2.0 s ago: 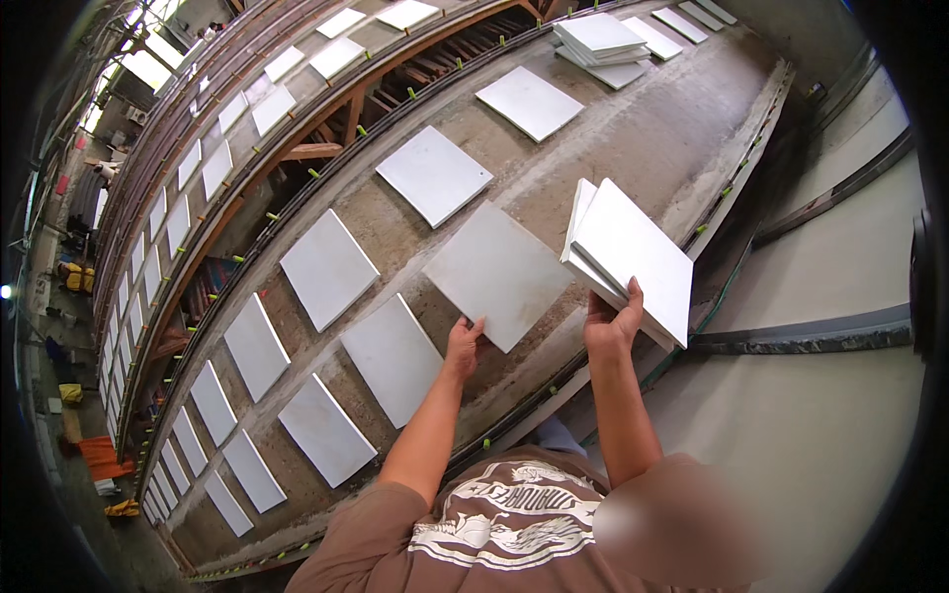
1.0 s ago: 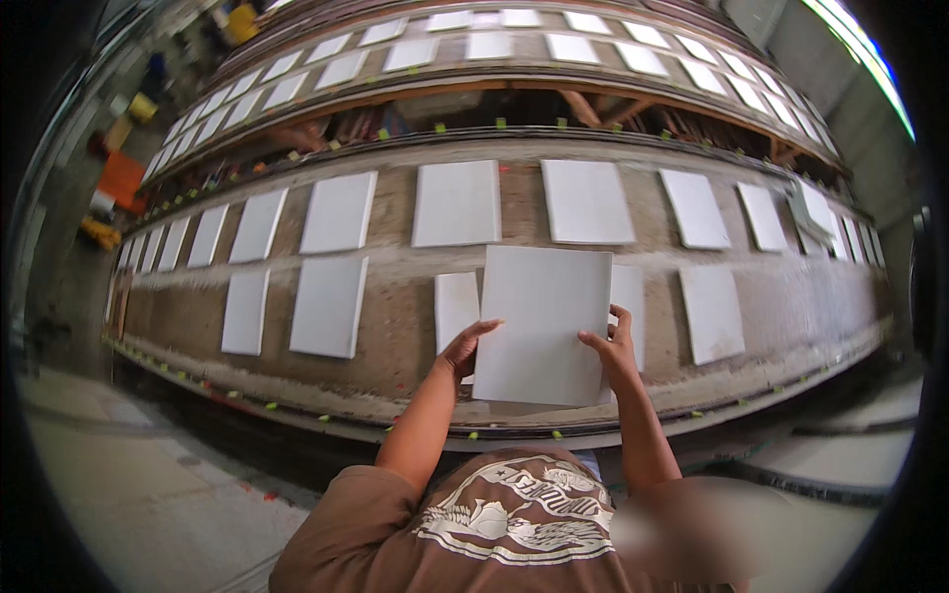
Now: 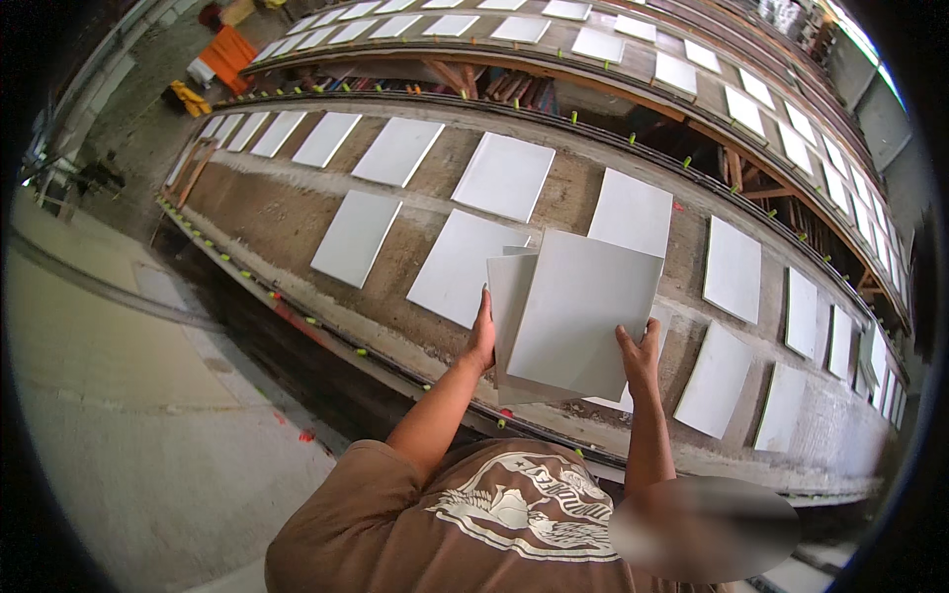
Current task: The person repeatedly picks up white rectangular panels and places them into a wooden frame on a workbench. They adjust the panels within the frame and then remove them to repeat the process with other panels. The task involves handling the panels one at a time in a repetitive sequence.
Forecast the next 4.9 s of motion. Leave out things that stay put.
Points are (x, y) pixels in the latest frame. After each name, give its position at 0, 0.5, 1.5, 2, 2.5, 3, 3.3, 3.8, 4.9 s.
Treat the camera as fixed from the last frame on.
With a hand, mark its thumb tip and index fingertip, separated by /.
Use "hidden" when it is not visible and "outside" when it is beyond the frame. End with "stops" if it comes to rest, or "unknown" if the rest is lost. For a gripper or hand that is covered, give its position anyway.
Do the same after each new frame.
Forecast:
white rectangular panel: (584, 313) (517, 284) (433, 256) (376, 253) (356, 247) (337, 235) (331, 219) (294, 220) (286, 212)
white rectangular panel: hidden hidden hidden hidden hidden hidden (274, 231) (222, 233) (244, 200)
white rectangular panel: (566, 320) (509, 291) (429, 265) (375, 264) (351, 257) (336, 243) (279, 230) (224, 233) (249, 207)
left hand: (487, 289)/(511, 290) (437, 268)/(469, 267) (368, 256)/(395, 255) (344, 270)/(357, 269) (321, 259)/(337, 260) (308, 242)/(324, 247) (261, 233)/(275, 236) (206, 241)/(217, 242) (228, 206)/(241, 211)
right hand: (619, 329)/(635, 321) (556, 301)/(577, 295) (470, 270)/(491, 263) (430, 266)/(444, 266) (465, 280)/(489, 276) (358, 251)/(380, 242) (350, 233)/(369, 234) (316, 233)/(330, 224) (258, 212)/(271, 211)

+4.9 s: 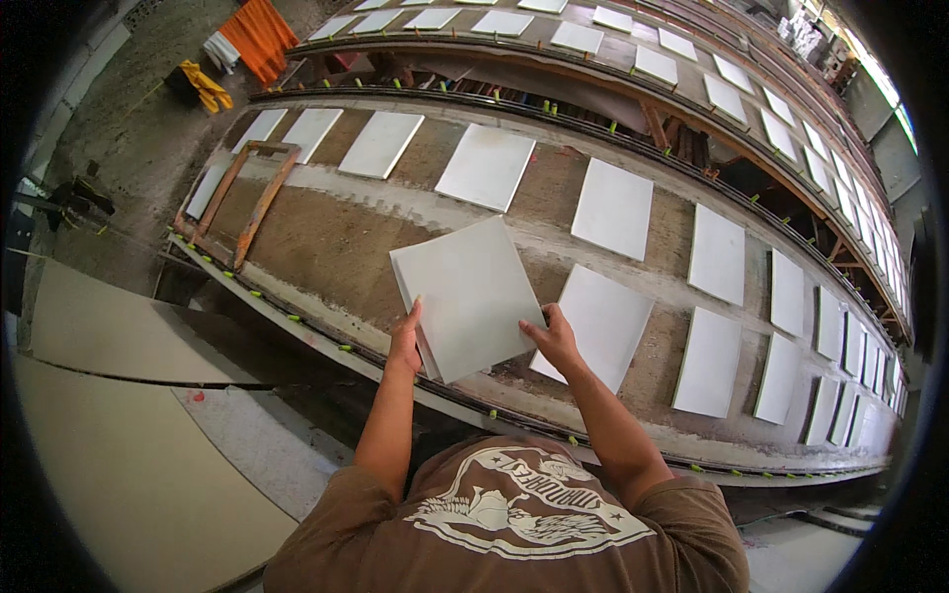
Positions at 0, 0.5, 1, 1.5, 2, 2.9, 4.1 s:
white rectangular panel: (470, 296) (467, 269) stops
white rectangular panel: (463, 301) (355, 284) (371, 275) (375, 270) (377, 278) (317, 248) (274, 219)
left hand: (416, 300)/(432, 302) (321, 283)/(330, 289) (334, 273)/(346, 275) (341, 275)/(351, 279) (341, 283)/(349, 286) (285, 252)/(290, 245) (250, 222)/(255, 222)
right hand: (521, 323)/(537, 317) (514, 305)/(537, 292) (405, 290)/(420, 280) (409, 290)/(415, 288) (410, 287)/(419, 282) (342, 260)/(350, 255) (290, 227)/(299, 223)

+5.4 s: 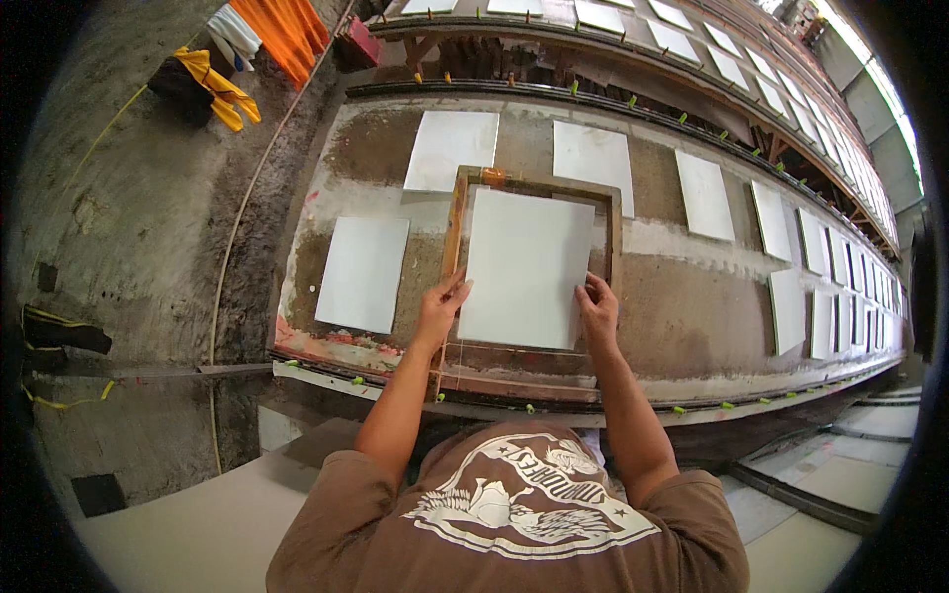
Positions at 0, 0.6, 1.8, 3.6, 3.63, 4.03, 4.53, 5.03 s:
white rectangular panel: (525, 268) (524, 283) (520, 291) stops
left hand: (467, 287)/(466, 271) (480, 294)/(473, 279) (476, 299)/(468, 291) (521, 331)/(513, 285) (521, 331)/(513, 285) (533, 306)/(513, 272) (533, 308)/(518, 267) (535, 315)/(518, 271)
right hand: (578, 288)/(582, 275) (570, 291)/(579, 278) (562, 300)/(572, 289) (561, 302)/(572, 292) (561, 302)/(571, 292) (560, 303)/(570, 294) (544, 307)/(559, 285) (539, 251)/(549, 238)

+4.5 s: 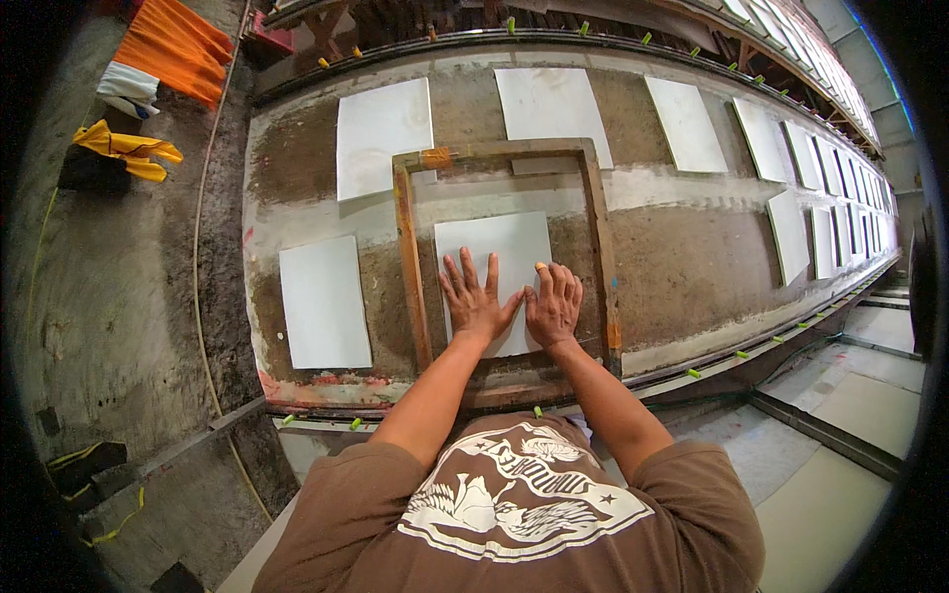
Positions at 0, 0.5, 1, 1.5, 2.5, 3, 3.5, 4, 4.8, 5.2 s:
rectangular wooden frame: (509, 270) (509, 270) (509, 270) (509, 270) (512, 276) (510, 273) (520, 271) (610, 252) (645, 255) (650, 256)
left hand: (519, 292)/(491, 252) (522, 301)/(493, 257) (521, 299)/(495, 257) (507, 289)/(489, 256) (441, 306)/(408, 286) (423, 301)/(396, 289) (431, 295)/(400, 283) (526, 279)/(492, 260) (582, 285)/(543, 276) (584, 283)/(546, 272)
right hand: (530, 290)/(542, 263) (511, 228)/(519, 210) (448, 231)/(474, 221) (525, 277)/(534, 254) (593, 297)/(620, 276) (596, 299)/(617, 269) (615, 297)/(636, 267) (679, 282)/(697, 255) (703, 279)/(715, 253) (708, 279)/(720, 254)

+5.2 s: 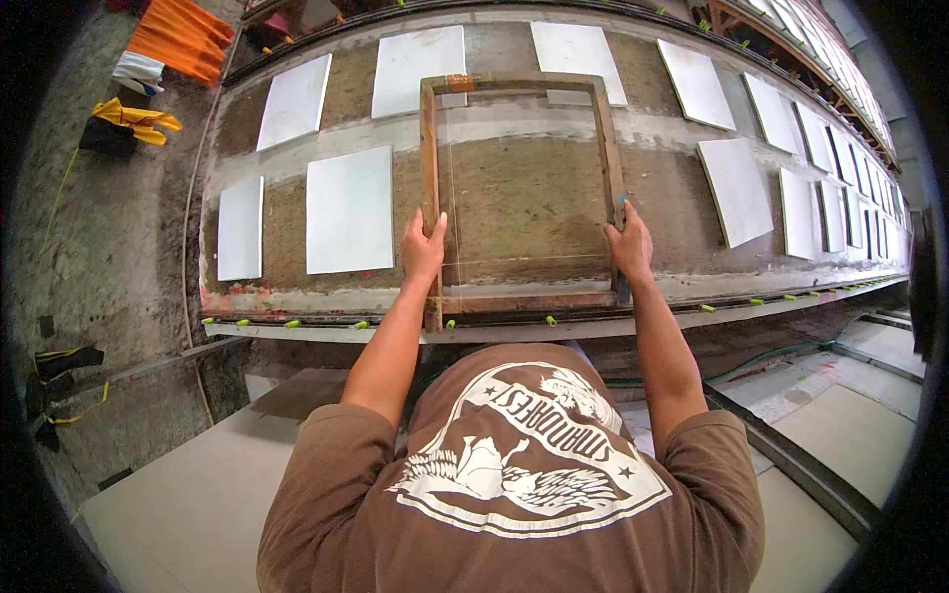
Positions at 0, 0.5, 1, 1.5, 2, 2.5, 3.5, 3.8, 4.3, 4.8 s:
white rectangular panel: (735, 191) (735, 191) (735, 191) (735, 191) (733, 187) (730, 189) (539, 180) (524, 177) (519, 192) (518, 194)
left hand: (443, 216)/(417, 208) (444, 217)/(418, 209) (443, 215)/(420, 207) (444, 217)/(423, 207) (498, 204)/(472, 187) (624, 230)/(615, 207) (498, 193)/(491, 186) (477, 201)/(446, 171) (477, 221)/(440, 180) (475, 224)/(440, 179)
right hand: (609, 225)/(628, 199) (610, 227)/(629, 202) (609, 225)/(629, 202) (608, 226)/(630, 206) (712, 218)/(731, 246) (718, 225)/(723, 242) (583, 164)/(607, 147) (568, 158)/(587, 139) (562, 172)/(581, 155) (558, 174)/(579, 157)

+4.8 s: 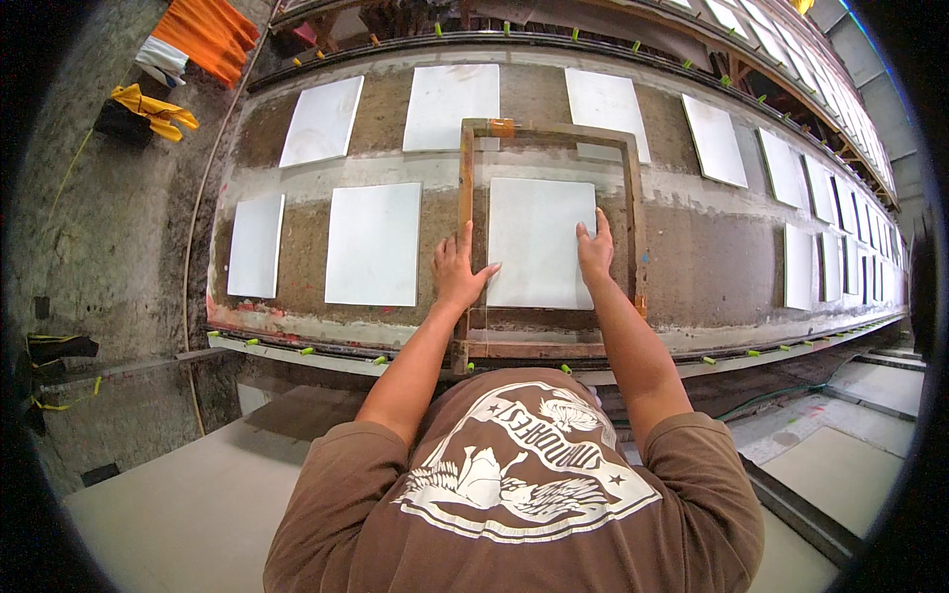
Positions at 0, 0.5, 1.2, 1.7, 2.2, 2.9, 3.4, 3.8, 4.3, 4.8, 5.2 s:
left hand: (496, 267)/(467, 221) (496, 270)/(466, 221) (495, 272)/(466, 221) (493, 273)/(465, 224) (532, 229)/(520, 195) (532, 229)/(525, 199) (533, 232)/(519, 200) (535, 241)/(516, 208) unknown
right hand: (579, 224)/(599, 208) (579, 227)/(600, 210) (578, 231)/(598, 215) (550, 238)/(561, 212) (542, 247)/(549, 220) (544, 214)/(567, 186) (540, 266)/(560, 234) (549, 252)/(569, 225) (572, 172)/(577, 190) (559, 244)/(565, 252) (564, 245)/(567, 257)

